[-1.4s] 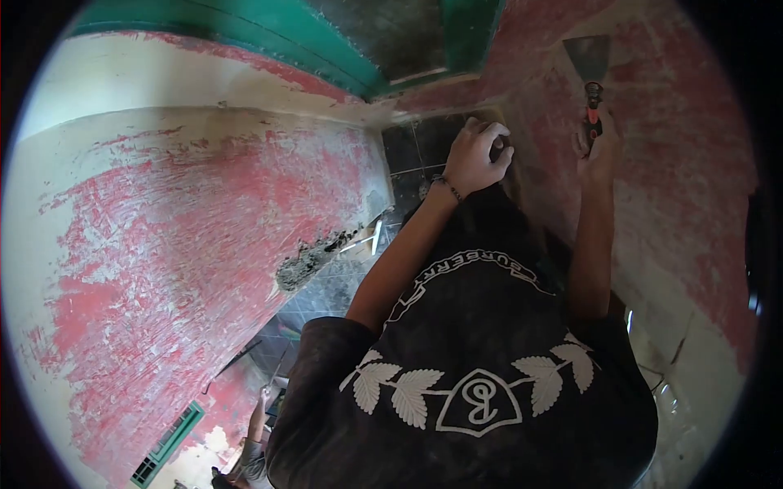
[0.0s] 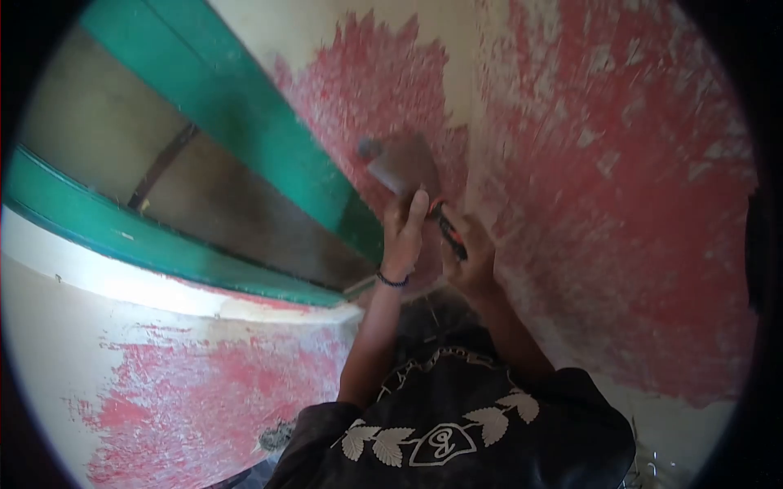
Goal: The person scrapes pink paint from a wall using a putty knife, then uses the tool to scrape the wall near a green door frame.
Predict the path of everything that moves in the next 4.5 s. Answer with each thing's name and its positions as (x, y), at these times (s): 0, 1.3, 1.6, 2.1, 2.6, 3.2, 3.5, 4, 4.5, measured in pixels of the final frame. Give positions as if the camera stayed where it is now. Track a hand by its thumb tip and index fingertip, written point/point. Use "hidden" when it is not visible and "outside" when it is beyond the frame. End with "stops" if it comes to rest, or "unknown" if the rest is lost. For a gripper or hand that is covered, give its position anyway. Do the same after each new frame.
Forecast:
putty knife with black and orange handle: (425, 193) (449, 179) (452, 172) (454, 177) (450, 181) (449, 184) (452, 181) (459, 163) (458, 159)
left hand: (423, 194)/(428, 192) (442, 161)/(443, 164) (449, 149)/(453, 156) (444, 158)/(442, 160) (441, 163)/(440, 165) (439, 168)/(432, 165) (441, 163)/(436, 162) (453, 142)/(455, 145) (455, 138)/(461, 148)
right hand: (442, 236)/(447, 207) (459, 218)/(467, 190) (459, 212)/(469, 182) (463, 214)/(472, 185) (463, 219)/(468, 191) (460, 217)/(467, 190) (461, 215)/(469, 190) (466, 199)/(476, 169) (468, 203)/(474, 172)

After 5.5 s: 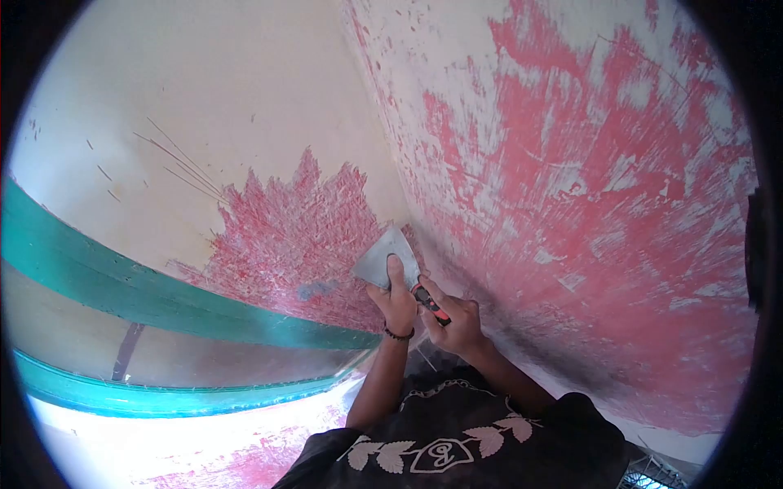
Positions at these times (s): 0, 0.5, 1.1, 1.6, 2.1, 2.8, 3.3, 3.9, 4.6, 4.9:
left hand: (393, 253)/(402, 254) (395, 265)/(392, 258) (394, 263)/(401, 261) (392, 256)/(400, 256) (397, 269)/(403, 264) (392, 266)/(399, 265) (392, 269)/(393, 265) (386, 265)/(385, 260) (388, 271)/(389, 266) (392, 272)/(386, 264)

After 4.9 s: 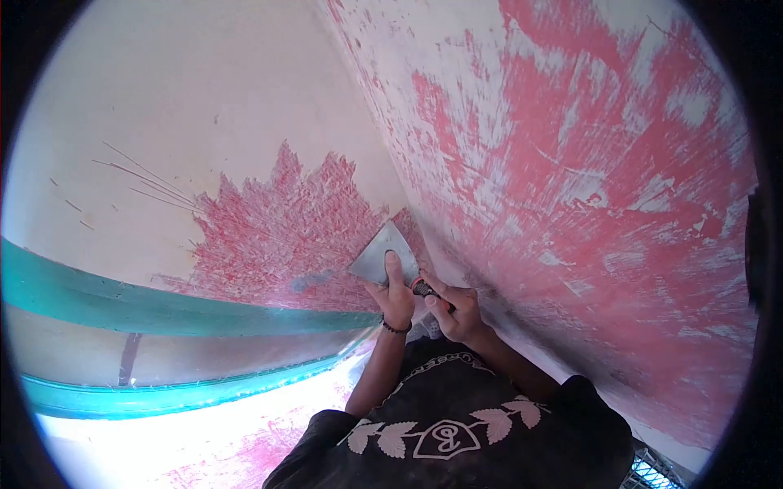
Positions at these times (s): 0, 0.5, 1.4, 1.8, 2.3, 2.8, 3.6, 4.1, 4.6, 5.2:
left hand: (390, 257)/(384, 248) (387, 247)/(385, 241) (393, 251)/(385, 244) (392, 248)/(396, 241) (398, 252)/(389, 242) (395, 253)/(384, 243) (387, 254)/(392, 252) (375, 245)/(382, 241) (381, 250)/(388, 242) (380, 251)/(386, 245)

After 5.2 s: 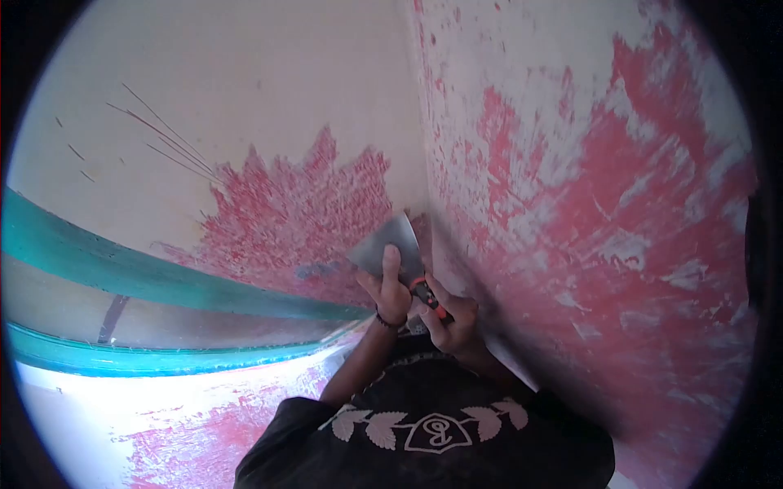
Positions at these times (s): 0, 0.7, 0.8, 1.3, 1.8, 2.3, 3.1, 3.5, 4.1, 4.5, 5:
putty knife with black and orange handle: (407, 270) (411, 264) (420, 275) (449, 305) (382, 291) (388, 333) hidden hidden hidden hidden hidden
left hand: (390, 251)/(397, 246) (392, 246)/(402, 239) (398, 256)/(403, 250) (386, 302)/(400, 301) (335, 341)/(347, 336) (294, 371)/(293, 355) (100, 252)/(83, 233) (76, 273)/(72, 266) (86, 280)/(83, 274) (85, 282)/(80, 282) (85, 282)/(79, 285)
right hand: (426, 308)/(429, 278) (429, 300)/(432, 267) (435, 307)/(437, 278) (453, 341)/(465, 321) (388, 323)/(401, 300) (408, 384)/(414, 369) unknown

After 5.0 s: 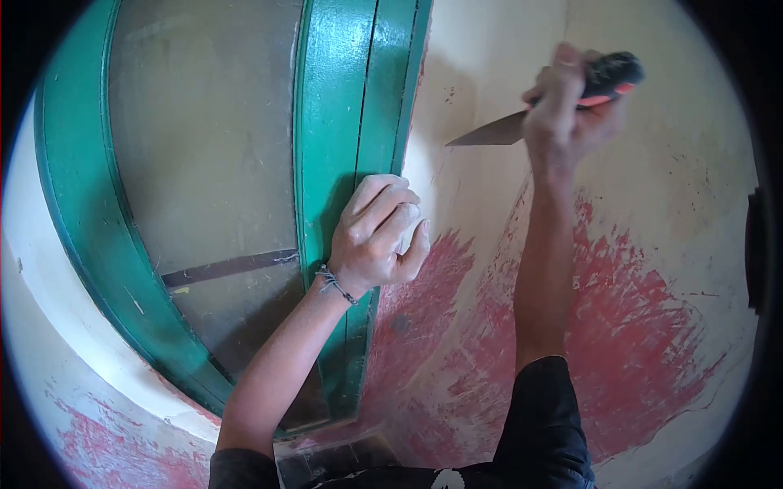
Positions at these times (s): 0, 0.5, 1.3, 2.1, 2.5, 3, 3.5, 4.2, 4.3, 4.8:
putty knife with black and orange handle: (531, 119) (533, 116) (533, 113) (500, 132) (527, 123) (516, 127) (505, 129) (513, 123) (528, 121) (543, 121)
right hand: (556, 46)/(564, 64) (557, 45)/(564, 61) (548, 42)/(558, 56) (511, 61)/(529, 73) (543, 63)/(558, 72) (552, 61)/(559, 75) (543, 71)/(551, 75) (549, 66)/(552, 75) (559, 68)/(561, 74) (580, 65)/(579, 73)

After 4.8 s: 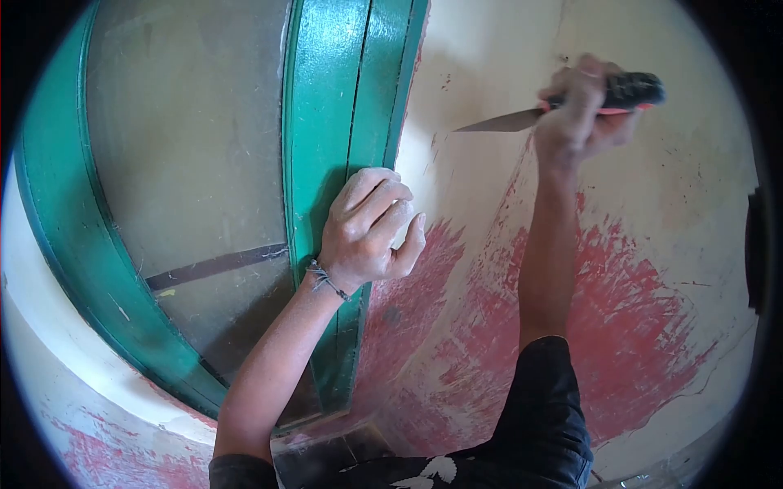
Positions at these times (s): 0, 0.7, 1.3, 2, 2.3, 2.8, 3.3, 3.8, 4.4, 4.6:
putty knife with black and orange handle: (544, 111) (509, 114) (511, 117) (551, 122) (518, 123) (510, 127) (518, 122) (508, 120) (523, 125) (520, 120)
right hand: (585, 58)/(582, 66) (559, 57)/(558, 63) (537, 54)/(538, 66) (594, 72)/(591, 81) (531, 62)/(538, 78) (533, 67)/(545, 84) (525, 70)/(540, 75) (525, 60)/(548, 67) (538, 69)/(559, 87) (532, 64)/(554, 76)

